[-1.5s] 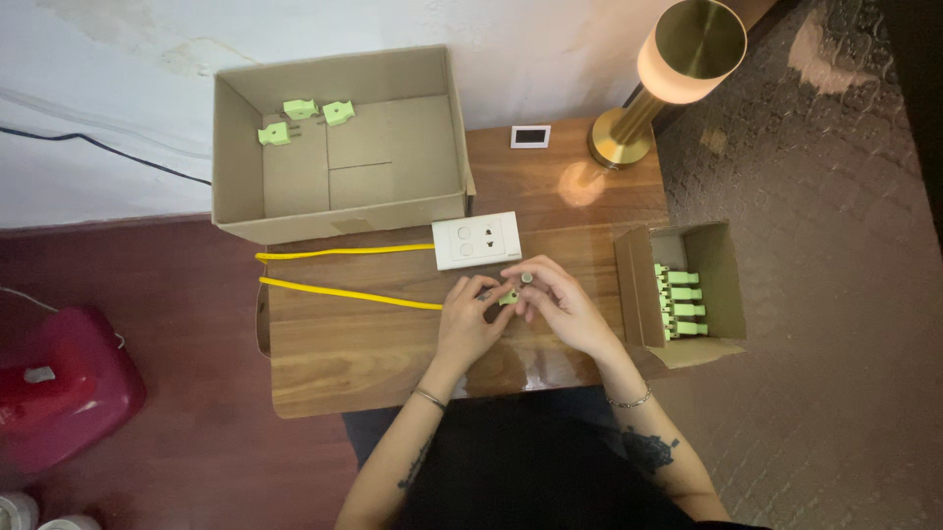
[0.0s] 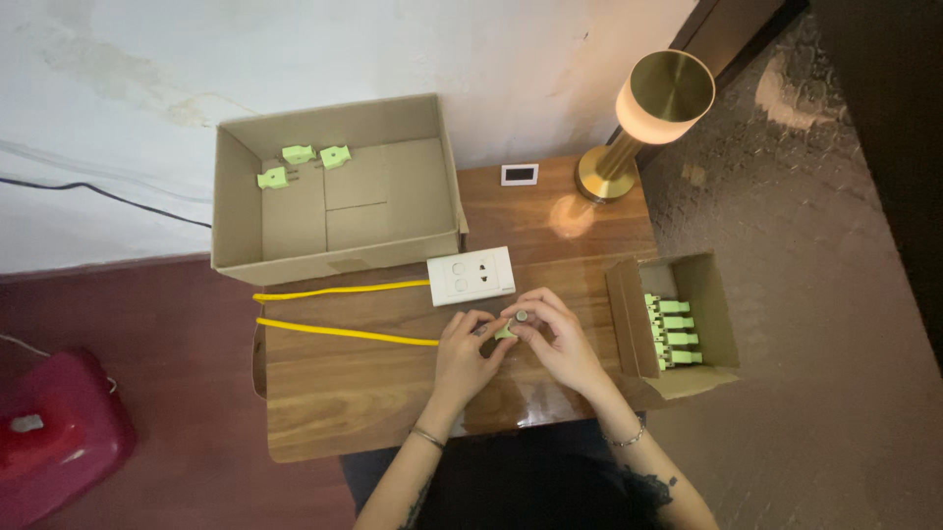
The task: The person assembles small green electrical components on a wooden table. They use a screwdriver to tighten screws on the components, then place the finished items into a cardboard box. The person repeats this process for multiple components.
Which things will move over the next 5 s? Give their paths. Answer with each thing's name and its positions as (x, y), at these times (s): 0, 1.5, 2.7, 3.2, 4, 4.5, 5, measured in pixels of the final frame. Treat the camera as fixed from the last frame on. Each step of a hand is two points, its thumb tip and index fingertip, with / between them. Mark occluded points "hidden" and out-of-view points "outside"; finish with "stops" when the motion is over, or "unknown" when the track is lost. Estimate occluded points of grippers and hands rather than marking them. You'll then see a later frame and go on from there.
clear-handled screwdriver: (520, 317) (558, 279) stops
green plug cover: (504, 331) (511, 327) (508, 332) (506, 336) (505, 336) (523, 310) (518, 315)
left hand: (515, 341)/(508, 323) (509, 342)/(506, 321) (505, 350)/(505, 326) (486, 350)/(486, 337) (483, 347)/(485, 342) stops
right hand: (510, 329)/(505, 314) (538, 314)/(525, 306) (513, 342)/(514, 320) (509, 347)/(510, 327) (512, 349)/(510, 325) (529, 324)/(531, 301) (532, 322)/(526, 312)

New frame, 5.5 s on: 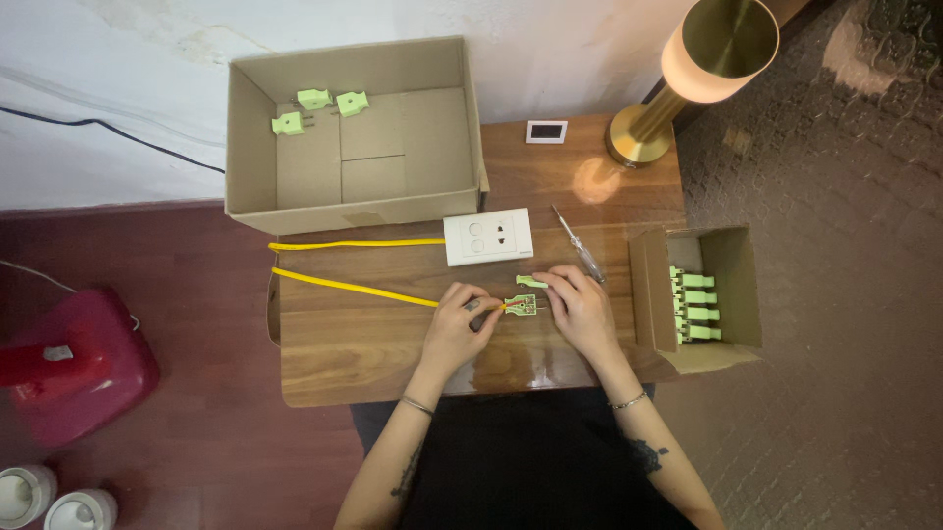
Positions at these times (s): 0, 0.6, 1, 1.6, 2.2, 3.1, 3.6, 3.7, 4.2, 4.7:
right hand: (547, 290)/(534, 279) (549, 286)/(541, 278) (548, 285)/(543, 274) (545, 301)/(542, 298) (545, 302)/(543, 301) (551, 293)/(550, 288) (542, 316)/(545, 310) (542, 316)/(543, 309) (548, 306)/(549, 303) (546, 304)/(546, 296)

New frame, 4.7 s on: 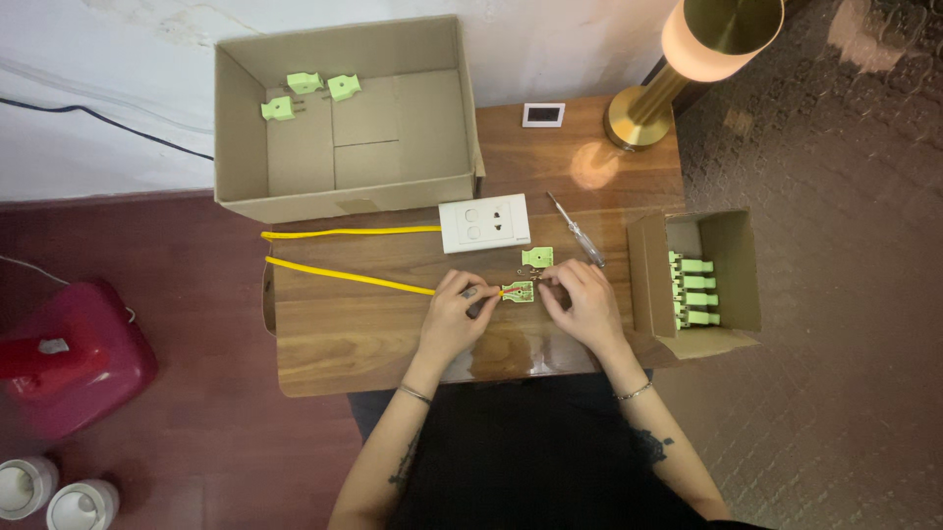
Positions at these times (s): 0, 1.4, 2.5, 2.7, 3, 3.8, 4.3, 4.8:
left hand: (495, 298)/(497, 294) (483, 263)/(484, 263) (465, 269)/(469, 267) (466, 269)/(470, 267) (467, 265)/(471, 264) (491, 289)/(492, 279) (516, 307)/(514, 285) (516, 306)/(514, 284)
right hand: (543, 290)/(544, 282) (530, 304)/(531, 284) (530, 305)/(531, 286) (530, 304)/(531, 286) (530, 305)/(531, 286) (531, 306)/(532, 286) (548, 286)/(544, 276) (546, 286)/(544, 281)

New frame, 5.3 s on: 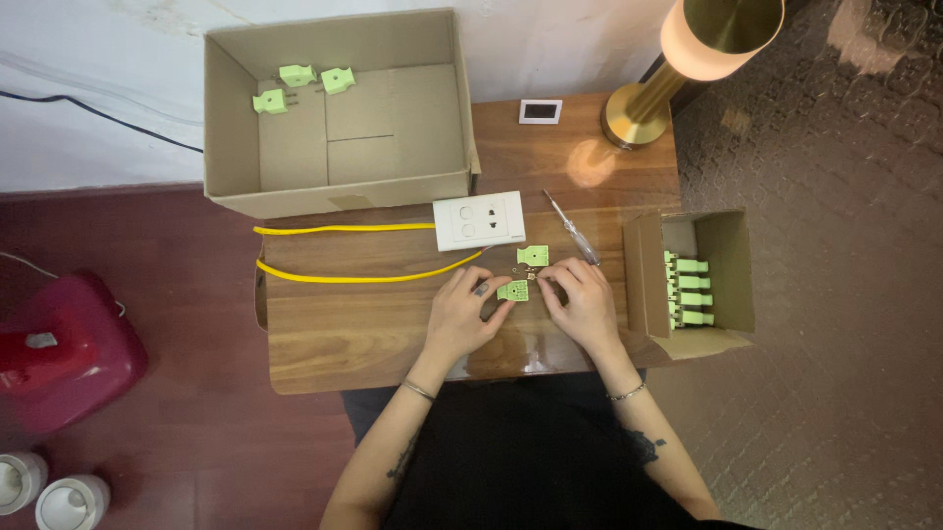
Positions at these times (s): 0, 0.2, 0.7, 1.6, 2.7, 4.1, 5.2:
metal plug pin: (530, 269) (530, 269) (530, 269) (534, 272) (530, 286) stops
metal plug pin: (533, 277) (532, 281) (530, 292) stops
right hand: (543, 283)/(540, 278) (539, 286)/(537, 281) (533, 297)/(531, 291) (546, 276)/(541, 272) (535, 286)/(533, 284) (560, 265)/(552, 259) (541, 275)/(549, 253)

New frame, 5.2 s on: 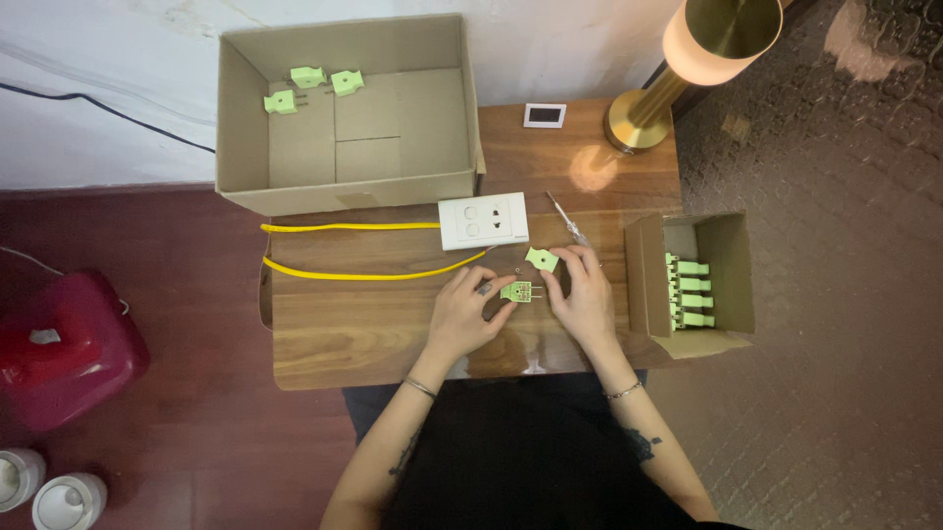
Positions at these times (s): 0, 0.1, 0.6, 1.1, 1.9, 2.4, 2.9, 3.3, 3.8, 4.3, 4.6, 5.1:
green plug cover: (542, 259) (540, 261) (520, 287) (517, 290) (519, 291) (520, 289) (517, 294) (517, 294) (517, 293) (517, 292) (524, 292) (526, 290)
left hand: (512, 306)/(513, 283) (511, 306)/(513, 281) (511, 306)/(512, 271) (510, 306)/(512, 276) (511, 298)/(506, 288) (511, 304)/(510, 290) (516, 307)/(516, 273) (510, 298)/(508, 273) (494, 283)/(494, 277) (491, 288)/(493, 281) (513, 298)/(516, 293) (515, 298)/(517, 290)
right hand: (543, 275)/(552, 253) (544, 276)/(551, 253) (528, 302)/(529, 278) (524, 304)/(524, 281) (528, 304)/(526, 283) (533, 303)/(532, 291) stops

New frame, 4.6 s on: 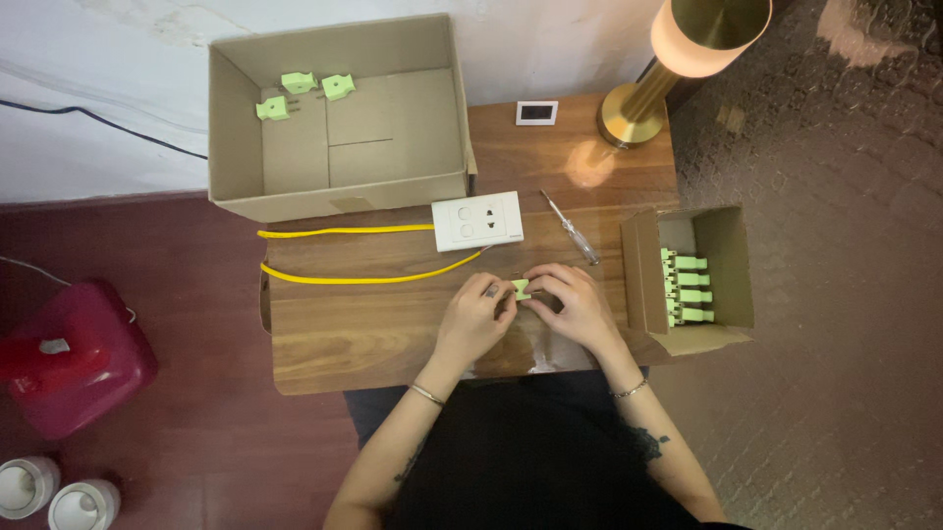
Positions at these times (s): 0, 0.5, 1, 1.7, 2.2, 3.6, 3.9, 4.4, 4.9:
green plug base: (520, 290) (521, 288) (519, 289) (522, 294) (506, 274) stops
green plug cover: (520, 291) (522, 290) (519, 291) (523, 292) (507, 271) (502, 268) (501, 268) (505, 273) (504, 277)
left hand: (509, 298)/(511, 293) (512, 298)/(513, 290) (515, 305)/(517, 291) (508, 303)/(516, 292) (504, 285)/(502, 271) (501, 281)/(497, 269) (500, 281)/(497, 270) (505, 284)/(501, 271) (503, 290)/(506, 274)
right hand: (527, 302)/(528, 294) (528, 302)/(529, 294) (529, 302)/(529, 294) (524, 305)/(525, 283) (536, 286)/(533, 264) (522, 278)/(522, 273) (521, 274)/(522, 274) (514, 280)/(519, 279) (506, 280)/(518, 276)

